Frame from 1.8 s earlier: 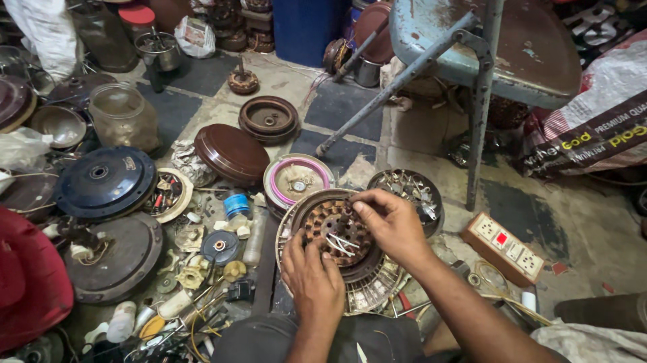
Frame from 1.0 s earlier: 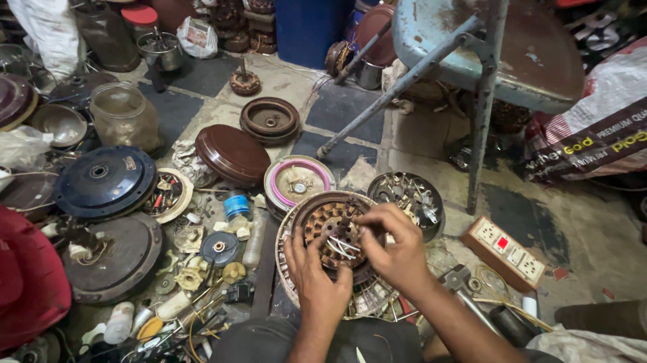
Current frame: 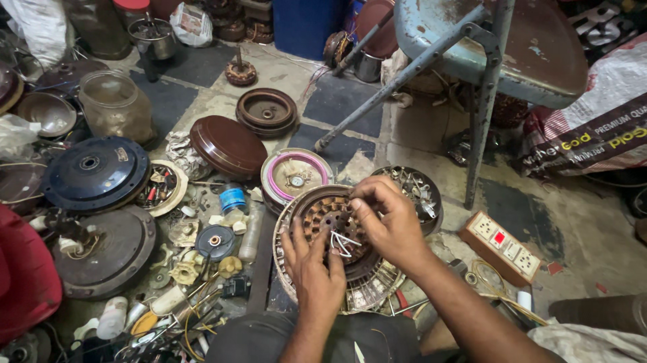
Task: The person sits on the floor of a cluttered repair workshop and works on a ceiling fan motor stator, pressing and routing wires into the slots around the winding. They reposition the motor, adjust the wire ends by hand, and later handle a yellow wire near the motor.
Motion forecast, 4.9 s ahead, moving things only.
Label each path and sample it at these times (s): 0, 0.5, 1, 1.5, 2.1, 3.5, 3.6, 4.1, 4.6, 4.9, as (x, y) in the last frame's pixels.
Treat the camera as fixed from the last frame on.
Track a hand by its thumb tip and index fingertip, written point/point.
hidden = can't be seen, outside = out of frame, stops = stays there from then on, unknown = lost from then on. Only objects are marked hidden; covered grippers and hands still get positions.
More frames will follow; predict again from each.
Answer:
left hand: (335, 254)/(327, 228) (344, 255)/(330, 237) (348, 253)/(336, 236) (355, 248)/(328, 240) (344, 250)/(321, 230) (346, 247)/(327, 233) (351, 248)/(329, 231) (343, 251)/(332, 228) (332, 250)/(341, 235) (334, 252)/(339, 235)
right hand: (356, 202)/(358, 199) (361, 199)/(360, 197) (361, 200)/(359, 198) (359, 202)/(357, 198) (363, 203)/(361, 199) (348, 219)/(346, 204) (348, 215)/(345, 203) (352, 211)/(349, 202) (355, 204)/(352, 196) (358, 201)/(356, 196)

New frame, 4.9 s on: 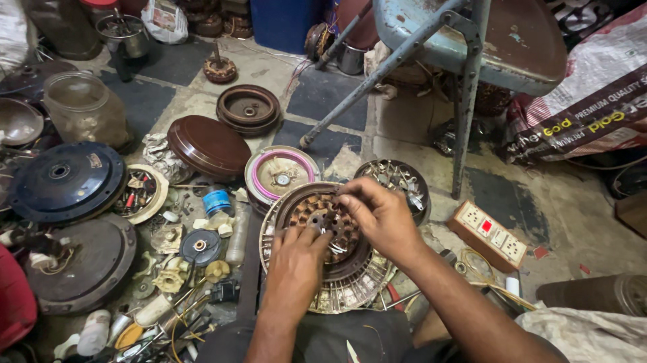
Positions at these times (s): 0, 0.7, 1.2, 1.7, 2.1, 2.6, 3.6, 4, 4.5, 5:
left hand: (321, 251)/(327, 234) (336, 257)/(331, 234) (317, 245)/(334, 235) (318, 247)/(330, 238) (319, 245)/(329, 240) (319, 247)/(329, 239) (320, 248)/(329, 238) (327, 250)/(316, 236) (326, 248)/(320, 236) (327, 242)/(321, 238)
right hand: (344, 198)/(342, 193) (344, 201)/(344, 191) (351, 246)/(348, 238) (342, 253)/(344, 244) (342, 252)/(343, 243) (354, 243)/(351, 231) (348, 247)/(346, 237) stops

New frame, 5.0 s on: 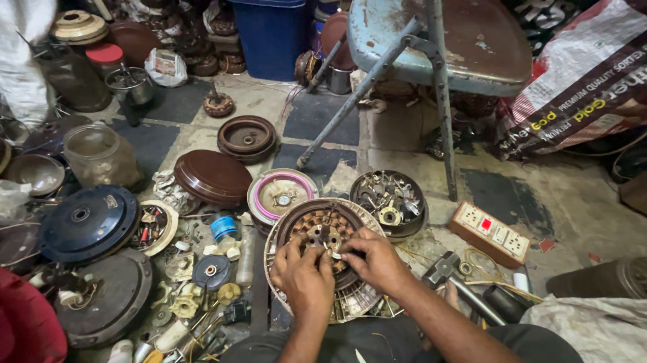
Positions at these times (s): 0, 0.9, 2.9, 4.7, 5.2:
left hand: (328, 255)/(322, 252) (290, 201)/(288, 193) outside unknown
right hand: (346, 258)/(343, 250) (343, 258)/(342, 249) (455, 305)/(456, 292) outside unknown

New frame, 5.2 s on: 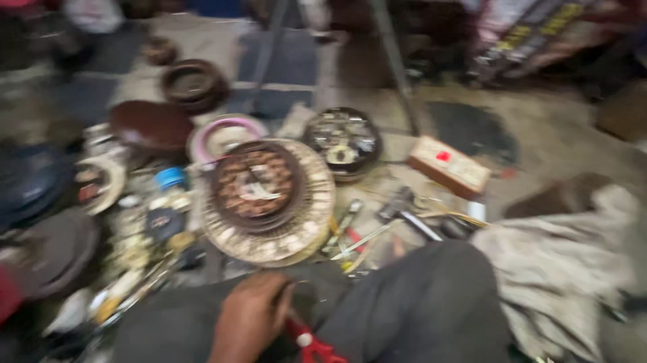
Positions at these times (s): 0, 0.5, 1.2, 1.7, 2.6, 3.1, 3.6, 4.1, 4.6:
spool of white thread: hidden hidden (358, 287) (359, 280) (336, 293) (400, 235) (344, 262) (349, 265) (349, 270)
left hand: (288, 292)/(284, 283) (460, 338)/(465, 282) (351, 302)/(343, 272) (326, 292)/(301, 275) (320, 299)/(315, 276) (354, 317)/(352, 313) unknown

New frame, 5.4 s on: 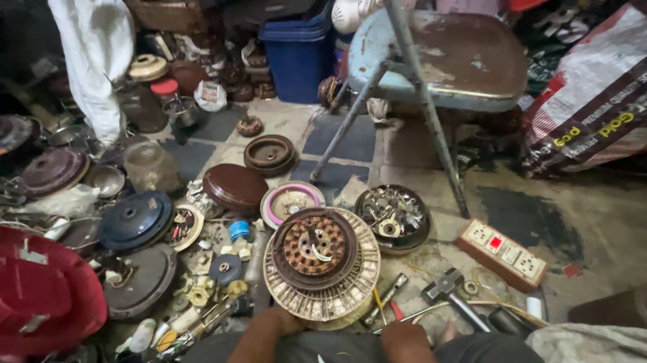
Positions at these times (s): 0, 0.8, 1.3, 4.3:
yellow twin test wire: hidden (301, 316) (308, 304) hidden
left hand: (305, 341)/(312, 322) outside/(311, 360) (302, 332)/(299, 313) (194, 305)/(185, 301)
right hand: (388, 337)/(393, 337) (319, 327)/(309, 305) (324, 339)/(324, 320) (538, 252)/(534, 241)

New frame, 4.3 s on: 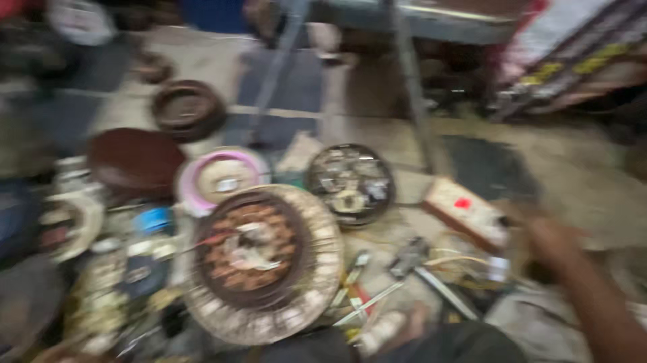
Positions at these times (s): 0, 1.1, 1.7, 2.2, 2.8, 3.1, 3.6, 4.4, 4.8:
yellow twin test wire: hidden (306, 221) (296, 219) (299, 218) (303, 222) (279, 232) (275, 247) (320, 221) (292, 236)
left hand: (86, 351)/(75, 343) (204, 307)/(205, 296) (199, 306)/(204, 299) (201, 301)/(199, 293) (205, 300)/(202, 292) (204, 299)/(200, 294) (205, 298)/(203, 296) (181, 318)/(176, 309) (210, 316)/(203, 306)
right hand: (508, 212)/(503, 199) (328, 236)/(323, 223) (309, 237)/(307, 222) (313, 235)/(311, 221) (318, 238)/(315, 221) (296, 253)/(296, 233) (295, 261)/(294, 242) (328, 241)/(324, 229) (312, 250)/(308, 242)

